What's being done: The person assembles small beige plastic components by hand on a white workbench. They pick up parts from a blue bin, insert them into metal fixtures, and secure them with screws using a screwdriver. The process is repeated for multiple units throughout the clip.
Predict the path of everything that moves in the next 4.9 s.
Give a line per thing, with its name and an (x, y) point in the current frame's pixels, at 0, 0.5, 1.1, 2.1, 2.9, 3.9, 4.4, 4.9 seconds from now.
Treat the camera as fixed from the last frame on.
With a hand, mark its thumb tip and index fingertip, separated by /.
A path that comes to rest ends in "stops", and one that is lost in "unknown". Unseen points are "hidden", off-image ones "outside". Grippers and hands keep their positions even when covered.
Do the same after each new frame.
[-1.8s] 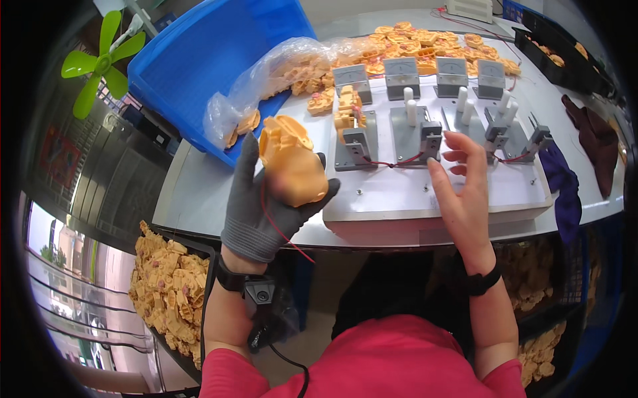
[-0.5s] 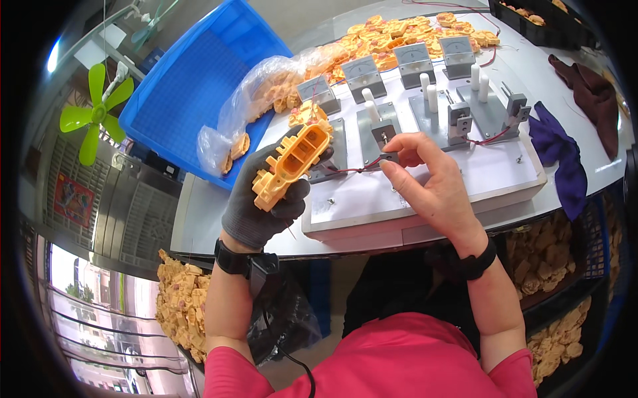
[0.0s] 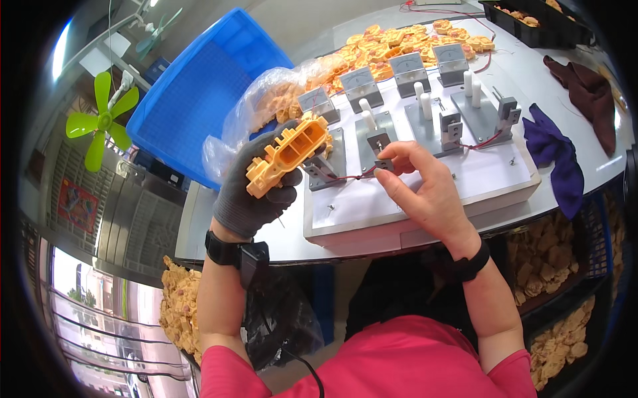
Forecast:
beige plastic gearbox: (287, 155) (302, 120) (367, 117) stops
beige plastic gearbox: hidden hidden hidden (315, 124) (279, 135) (332, 95) (375, 74) (424, 90)
gray sliding fixture clamp: (384, 164) (380, 166) (387, 163) (382, 151) stops
gray sliding fixture clamp: (454, 130) (454, 130) (454, 130) (454, 130) (454, 130) (451, 132) (457, 145) (458, 146)
left hand: (262, 135)/(296, 130) (300, 139)/(298, 91) (388, 114)/(382, 89) (318, 137)/(309, 118) (239, 123)/(293, 114) (332, 121)/(331, 81) (395, 71)/(378, 59) (431, 97)/(422, 67)
right hand: (382, 175)/(387, 158) (381, 178)/(385, 158) (386, 175)/(391, 154) (425, 198)/(423, 158) (469, 138)/(475, 113) (454, 144)/(457, 120) (450, 148)/(458, 135) (447, 151)/(458, 138)

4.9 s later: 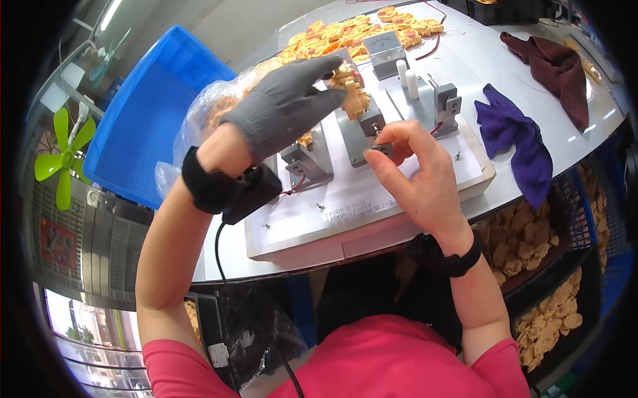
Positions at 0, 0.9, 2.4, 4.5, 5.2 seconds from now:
beige plastic gearbox: (348, 90) (351, 105) stops
gray sliding fixture clamp: (382, 150) (378, 135) stops
left hand: (349, 99)/(341, 66) (229, 227)/(216, 205) (256, 230)/(254, 212) (261, 259)/(250, 236) (280, 238)/(251, 215)
right hand: (370, 158)/(383, 141) (390, 139)/(398, 116) (409, 100)/(405, 103) (389, 188)/(391, 176) (380, 196)/(387, 185)

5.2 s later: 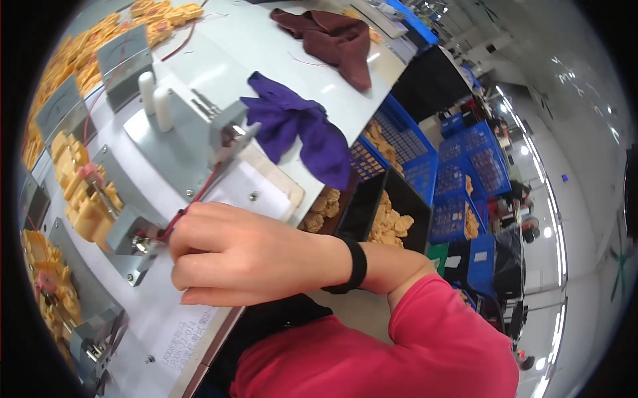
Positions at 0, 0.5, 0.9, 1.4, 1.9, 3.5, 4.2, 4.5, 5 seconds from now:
left hand: (141, 388)/(94, 373) outside/(96, 379) outside/(105, 391) outside/(116, 397) outside/(113, 392) (134, 395)/(127, 393) (129, 397)/(120, 389) outside/(120, 389) (121, 397)/(113, 394)
right hand: (194, 299)/(195, 285) (194, 288)/(194, 279) (193, 283)/(195, 275) (208, 264)/(199, 256) (193, 318)/(176, 315) (165, 330)/(157, 327) (155, 356)/(157, 349) (154, 356)/(155, 352) (146, 358)/(154, 349)

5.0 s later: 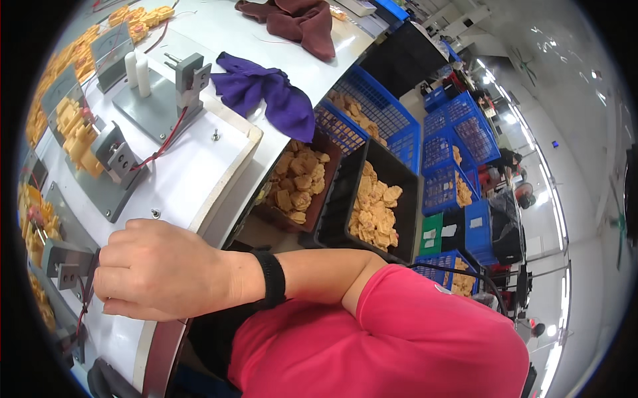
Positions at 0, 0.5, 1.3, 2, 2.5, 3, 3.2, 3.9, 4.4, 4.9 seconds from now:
left hand: (104, 368)/(97, 368) (105, 369)/(96, 367) (106, 369)/(95, 367) (113, 361)/(105, 359) (116, 356)/(106, 354) (113, 355)/(104, 351) (117, 363)/(108, 359) (112, 378)/(105, 370) (108, 373)/(100, 365) (110, 366)/(101, 363)
right hand: (116, 306)/(122, 292) (116, 309)/(122, 295) (116, 306)/(116, 291) (117, 298)/(114, 288) (125, 281)/(116, 273) (124, 286)/(114, 276) (124, 291)/(116, 281) (129, 307)/(119, 291) (127, 303)/(115, 289) (112, 289)/(110, 281)

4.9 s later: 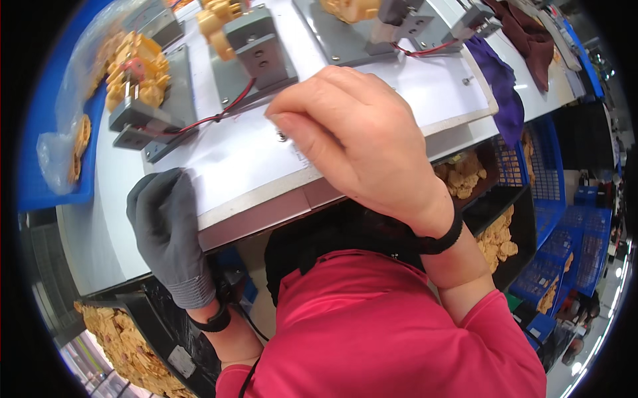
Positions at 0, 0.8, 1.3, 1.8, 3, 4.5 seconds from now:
left hand: (185, 187)/(176, 177) (189, 200)/(165, 176) (157, 233)/(163, 190) (155, 224)/(162, 183) (158, 240)/(162, 193) (158, 251)/(164, 196)
right hand: (285, 120)/(290, 112) (300, 141)/(304, 126) (285, 152)/(296, 135) (283, 161)/(293, 134) (283, 157)/(297, 138) (282, 154)/(299, 137)

